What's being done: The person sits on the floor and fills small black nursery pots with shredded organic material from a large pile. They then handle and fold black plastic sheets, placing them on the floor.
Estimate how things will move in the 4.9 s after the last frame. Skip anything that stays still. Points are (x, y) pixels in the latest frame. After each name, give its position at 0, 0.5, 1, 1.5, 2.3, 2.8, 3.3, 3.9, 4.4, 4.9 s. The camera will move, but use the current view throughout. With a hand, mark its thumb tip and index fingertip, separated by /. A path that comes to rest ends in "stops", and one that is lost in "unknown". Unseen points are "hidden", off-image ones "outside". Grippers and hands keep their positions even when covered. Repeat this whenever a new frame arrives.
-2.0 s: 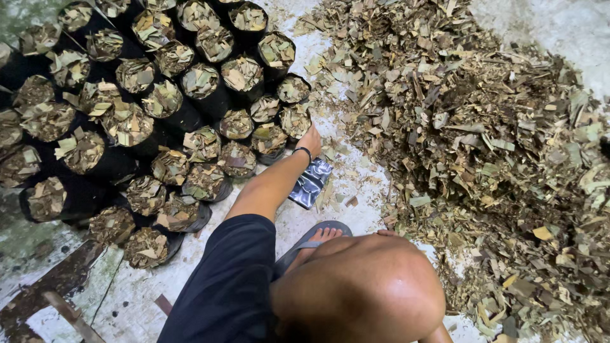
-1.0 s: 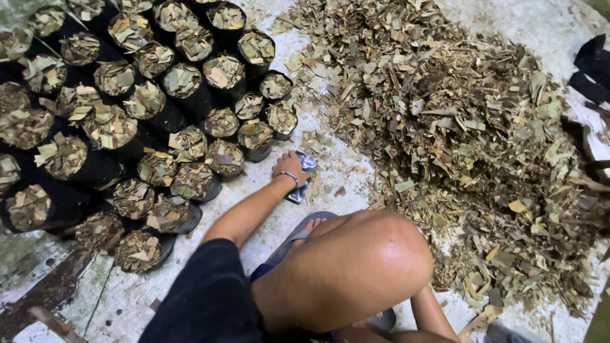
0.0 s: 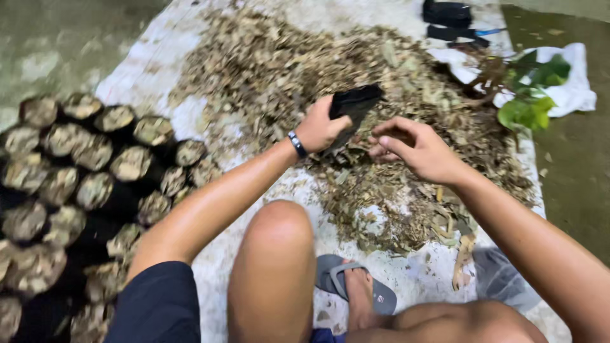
stack of black plastic nursery bags: (351, 112) (445, 144) (432, 152) (427, 148) (424, 151) (412, 117) (421, 119) (426, 119) (415, 105) (419, 136)
small black plastic nursery bag: hidden hidden hidden hidden (441, 168) (422, 171) (445, 150) (419, 169) (432, 151) hidden
left hand: (345, 122)/(346, 108) (448, 165)/(469, 119) (451, 185)/(460, 128) (450, 173)/(454, 122) (452, 151)/(458, 142) (420, 92)/(429, 94) (440, 100)/(446, 89) (443, 96)/(440, 96) (430, 79)/(444, 61) (415, 86)/(448, 109)
right hand: (386, 142)/(377, 137) (465, 146)/(458, 150) (451, 164)/(452, 165) (458, 158)/(451, 155) (443, 159)/(437, 167) (421, 172)/(418, 180) (449, 148)/(437, 162) (416, 168)/(418, 181) (446, 155)/(434, 169) (445, 149)/(445, 139)

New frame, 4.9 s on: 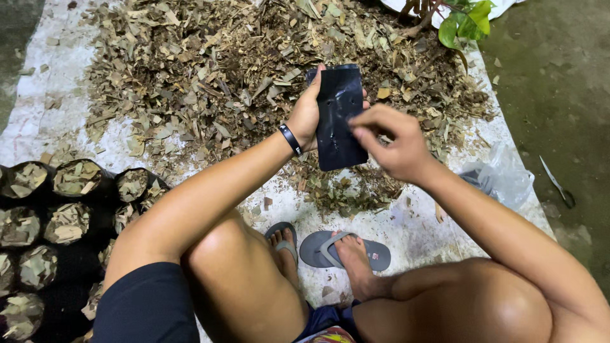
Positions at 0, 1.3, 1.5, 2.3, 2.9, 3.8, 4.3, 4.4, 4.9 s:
stack of black plastic nursery bags: (340, 117) (345, 107) (349, 109) (354, 110) (322, 82) (352, 109) (362, 108) (363, 106) (379, 116)
left hand: (315, 69)/(356, 83) (340, 84)/(357, 72) (348, 91)/(353, 58) (344, 80)/(349, 60) (301, 55)/(317, 53) (339, 66)/(364, 83) (361, 88)/(368, 86) (362, 88)/(370, 87) (383, 140)/(391, 116)
right hand: (355, 131)/(351, 122) (354, 159)/(361, 140) (353, 151)/(360, 140) (352, 147)/(364, 149) (337, 219)/(336, 213) (355, 152)/(355, 141) (358, 143)/(367, 138) (360, 141)/(368, 137) (383, 125)/(388, 125)

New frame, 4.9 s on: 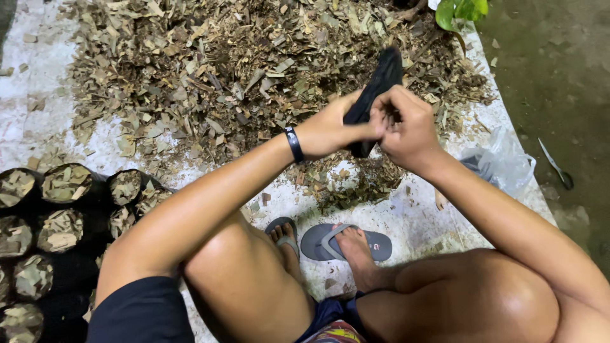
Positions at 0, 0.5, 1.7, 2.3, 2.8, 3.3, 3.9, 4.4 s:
stack of black plastic nursery bags: (373, 101) (372, 110) (356, 126) (345, 117) (344, 110) (337, 93) (349, 91) (329, 67)
small black plastic nursery bag: hidden hidden hidden hidden hidden (342, 136) (356, 149) (349, 166)
left hand: (377, 125)/(385, 100) (357, 130)/(372, 97) (363, 94)/(390, 107) (345, 101)/(359, 97) (350, 100)/(363, 98) (339, 86)/(356, 81) (355, 92)/(365, 76) (308, 36)/(348, 27)
right hand: (377, 110)/(382, 110) (409, 83)/(412, 94) (395, 105)/(391, 96) (363, 177)/(338, 171) (359, 177)/(330, 166) (375, 147)/(363, 141) (359, 138)/(360, 155) (360, 166)/(366, 165)

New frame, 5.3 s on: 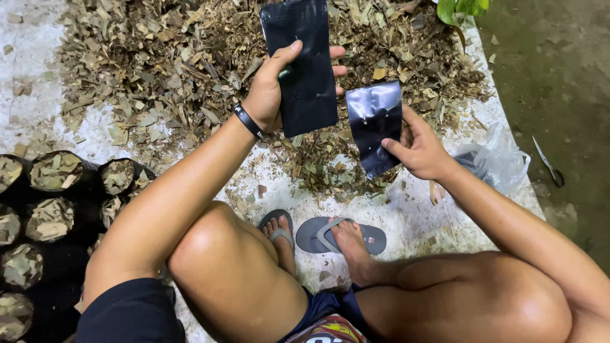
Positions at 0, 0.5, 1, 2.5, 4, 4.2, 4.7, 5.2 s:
stack of black plastic nursery bags: (301, 67) (303, 71) (307, 74) (339, 109) (338, 101) (343, 86) (372, 109) (355, 117)
small black plastic nursery bag: (376, 128) (379, 126) (378, 124) (325, 163) stops
left hand: (295, 41)/(338, 53) (299, 45)/(336, 52) (302, 49)/(338, 55) (335, 64)/(371, 83) (341, 97)/(343, 91) (349, 97)/(351, 71) (369, 139)/(373, 80) (368, 112)/(362, 113)
right hand: (383, 143)/(383, 109) (382, 141)/(387, 99) (384, 138)/(390, 102) (362, 124)/(383, 97) (366, 128)/(367, 117) (374, 97)/(380, 93) (375, 106)/(363, 108) (370, 117)/(367, 108)

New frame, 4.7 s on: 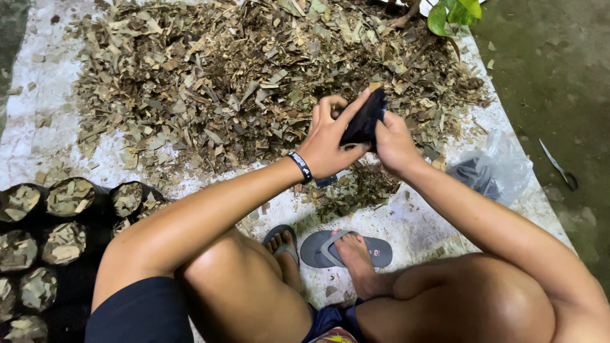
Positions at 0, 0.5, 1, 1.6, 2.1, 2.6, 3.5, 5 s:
stack of black plastic nursery bags: (365, 120) (348, 129) (340, 157) (304, 181) (316, 196) (317, 185) (306, 174) (307, 181)
small black plastic nursery bag: hidden hidden hidden hidden hidden (387, 147) (332, 157) (332, 157)
left hand: (363, 150)/(363, 93) (361, 123)/(356, 124) (341, 156)/(342, 157) (310, 175)/(314, 178) (317, 190)/(315, 197) (315, 184)/(313, 195) (318, 177)/(313, 173) (309, 180)/(311, 181)
right hand: (368, 117)/(356, 120) (362, 129)/(358, 120) (353, 140)/(355, 140) (310, 173)/(313, 175) (317, 180)/(326, 186) (394, 135)/(392, 141) (322, 177)/(316, 173) (367, 168)/(368, 167)

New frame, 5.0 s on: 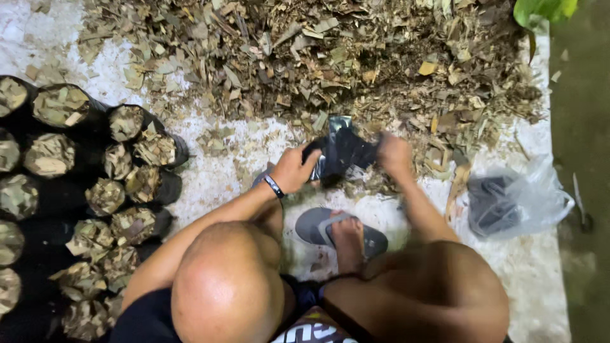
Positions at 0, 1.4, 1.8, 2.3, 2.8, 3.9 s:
stack of black plastic nursery bags: (317, 158) (318, 173) (321, 175) (319, 165) (319, 159) (319, 167)
small black plastic nursery bag: hidden hidden hidden (393, 144) (380, 145) (380, 145)
left hand: (321, 159)/(322, 159) (322, 173)/(319, 170) (324, 176)/(322, 172) (318, 168)/(318, 160) stops
right hand: (382, 156)/(383, 155) (331, 169)/(335, 172) (326, 163)/(333, 165) (399, 146)/(399, 143) (335, 170)/(339, 156) (323, 173)/(325, 158)

